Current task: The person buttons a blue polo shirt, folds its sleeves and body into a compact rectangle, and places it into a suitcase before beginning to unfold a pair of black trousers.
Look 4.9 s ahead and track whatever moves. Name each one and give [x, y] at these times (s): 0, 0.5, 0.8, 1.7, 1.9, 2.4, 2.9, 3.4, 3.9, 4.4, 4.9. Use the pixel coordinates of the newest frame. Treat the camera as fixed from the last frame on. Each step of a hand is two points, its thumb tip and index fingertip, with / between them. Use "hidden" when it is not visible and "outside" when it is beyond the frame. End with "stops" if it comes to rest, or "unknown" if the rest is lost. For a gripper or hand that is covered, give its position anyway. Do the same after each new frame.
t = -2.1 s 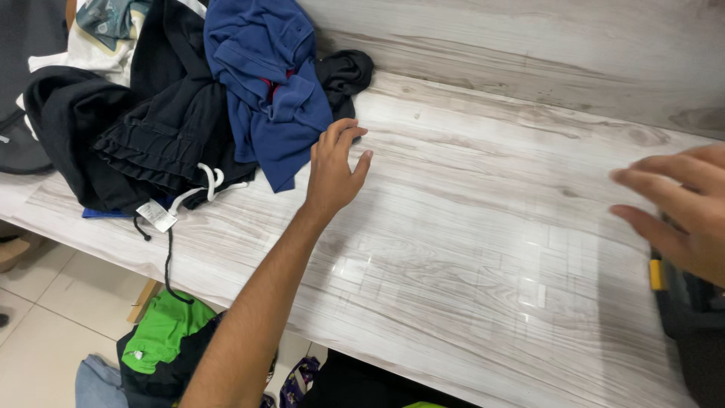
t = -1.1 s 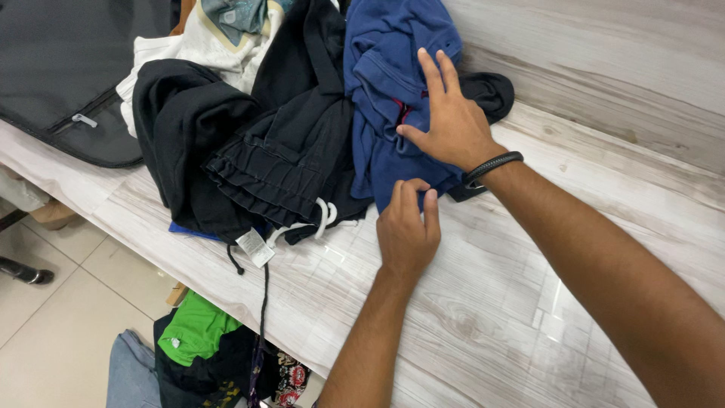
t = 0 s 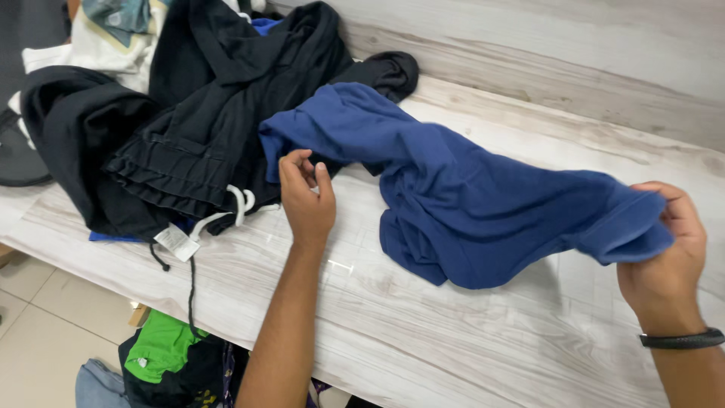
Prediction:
blue polo shirt: [459, 198] [429, 223] [447, 220] [475, 258] [526, 267] [536, 203] [512, 238] [555, 263] [585, 277] [586, 272] [595, 272]
left hand: [322, 165]/[310, 153] [329, 168]/[327, 169] [446, 293]/[432, 233] [434, 324]/[427, 320] [393, 310]/[380, 306] [367, 106]/[363, 125] [479, 403]/[466, 387] outside/[576, 404] [384, 239]/[357, 195] [372, 230]/[357, 199] [329, 186]/[312, 181]
right hand: [631, 204]/[635, 194] [549, 351]/[539, 340] [562, 324]/[564, 313] [605, 301]/[611, 268] [696, 261]/[719, 245] outside [668, 303]/[644, 270] [556, 346]/[552, 273] outside/[527, 313] [590, 357]/[601, 354] [575, 397]/[572, 367]

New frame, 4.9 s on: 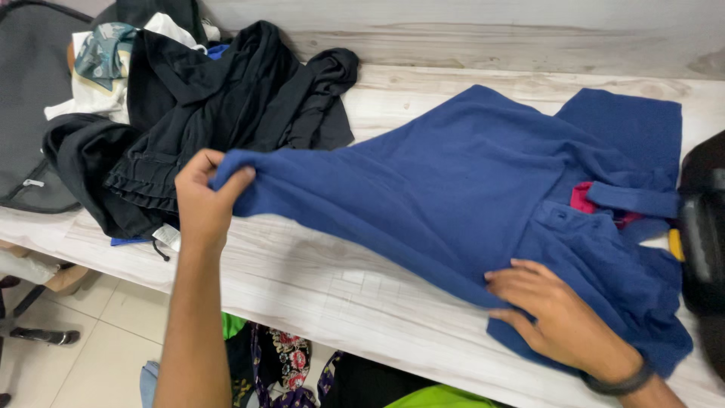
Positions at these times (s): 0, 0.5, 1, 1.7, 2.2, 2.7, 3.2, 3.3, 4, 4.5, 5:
blue polo shirt: [487, 204] [483, 256] [473, 238] [461, 241] [482, 259] [487, 258] [487, 250] [485, 251] [478, 254] [474, 256] [435, 218]
left hand: [254, 176]/[242, 174] [341, 194]/[339, 181] [418, 173]/[409, 160] [368, 150]/[355, 165] [442, 234]/[442, 221] [456, 221]/[448, 183] [463, 193]/[457, 149] [473, 201]/[462, 155] [463, 206]/[454, 160] [434, 183]/[434, 187] [290, 95]/[287, 79]
right hand: [493, 318]/[491, 293] [461, 231]/[458, 191] [473, 190]/[479, 173] [469, 168]/[475, 137] [522, 154]/[515, 150] [471, 190]/[468, 132] [486, 177]/[496, 173] [478, 180]/[497, 179] [484, 178]/[478, 160] [484, 163]/[485, 152] [503, 59]/[507, 45]

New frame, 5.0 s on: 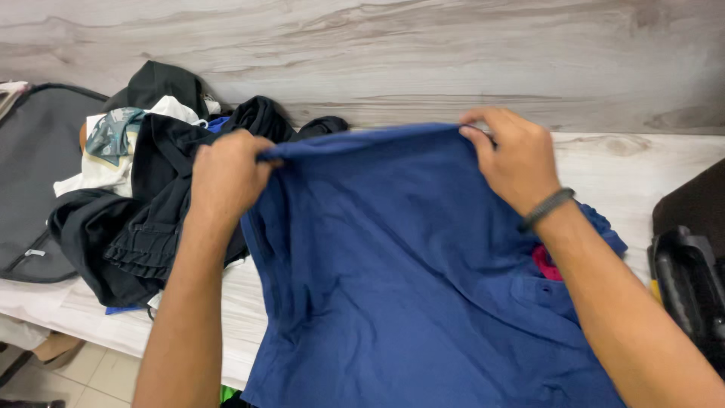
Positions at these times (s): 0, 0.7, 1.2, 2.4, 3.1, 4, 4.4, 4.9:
blue polo shirt: [413, 272] [398, 279] [378, 278] [356, 261] [352, 265] [350, 266] [355, 266] [357, 263]
left hand: [279, 161]/[276, 148] [303, 254]/[283, 224] [361, 271]/[342, 232] [456, 269]/[465, 263] [448, 282]/[457, 276] [464, 293]/[475, 291] [457, 281]/[456, 273] [431, 284]/[437, 277]
right hand: [464, 131]/[467, 119] [477, 196]/[481, 165] [511, 267]/[502, 230] [478, 289]/[471, 278] [494, 259]/[493, 255] [502, 279]/[493, 269] [505, 295]/[495, 287] [473, 304]/[472, 287]

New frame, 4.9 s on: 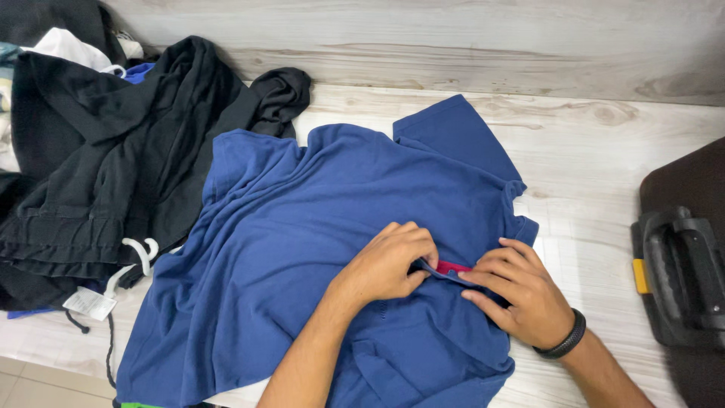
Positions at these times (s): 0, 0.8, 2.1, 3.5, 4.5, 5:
blue polo shirt: [334, 255] [334, 257] [428, 234] [420, 250] [420, 241] [422, 243]
left hand: [420, 276]/[428, 269] [398, 307]/[416, 225] [390, 211]/[384, 163] [426, 277]/[416, 270] [438, 277]/[436, 266] [439, 281]/[438, 274]
right hand: [466, 298]/[465, 279] [478, 294]/[483, 273] [472, 252]/[497, 209] [442, 287]/[437, 271] [446, 278]/[441, 255] [445, 278]/[445, 264]

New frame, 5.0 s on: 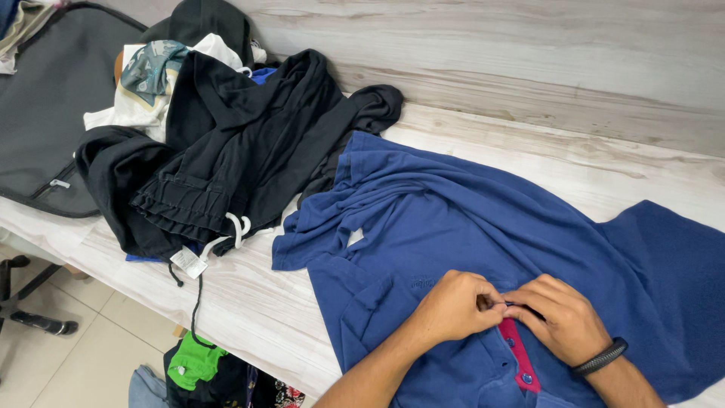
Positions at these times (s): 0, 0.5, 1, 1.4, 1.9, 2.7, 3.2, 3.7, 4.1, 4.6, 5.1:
left hand: [502, 311]/[500, 305] [498, 303]/[499, 299] [500, 306]/[503, 302] [509, 301]/[507, 299] [510, 304]/[497, 298] [476, 318]/[483, 289] [480, 312]/[471, 310] [485, 320]/[486, 304] [495, 317]/[488, 304] [498, 318]/[495, 307] [500, 324]/[495, 310]
right hand: [508, 310]/[510, 296] [512, 313]/[512, 302] [516, 318]/[512, 303] [530, 309]/[525, 297] [520, 311]/[517, 299] [513, 302]/[521, 287] [496, 321]/[502, 318] [505, 323]/[504, 318] [506, 325]/[505, 317] [516, 330]/[507, 301] [516, 334]/[504, 310]

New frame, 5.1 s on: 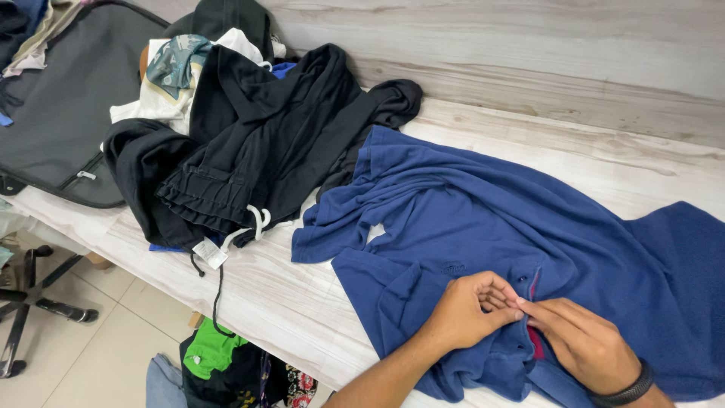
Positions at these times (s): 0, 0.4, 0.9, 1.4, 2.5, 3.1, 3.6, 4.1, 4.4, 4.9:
left hand: [519, 314]/[513, 300] [517, 313]/[513, 302] [525, 313]/[530, 306] [518, 324]/[515, 321] [485, 362]/[485, 319] [475, 332]/[466, 321] [489, 347]/[483, 336] [493, 353]/[490, 342] [493, 352]/[491, 341] [489, 350]/[488, 336]
right hand: [535, 324]/[524, 299] [540, 321]/[533, 305] [550, 324]/[546, 308] [534, 343]/[527, 326] [517, 336]/[514, 320] [493, 348]/[498, 338] [502, 348]/[505, 339] [505, 353]/[507, 343] [505, 357]/[503, 342] [499, 355]/[493, 321]

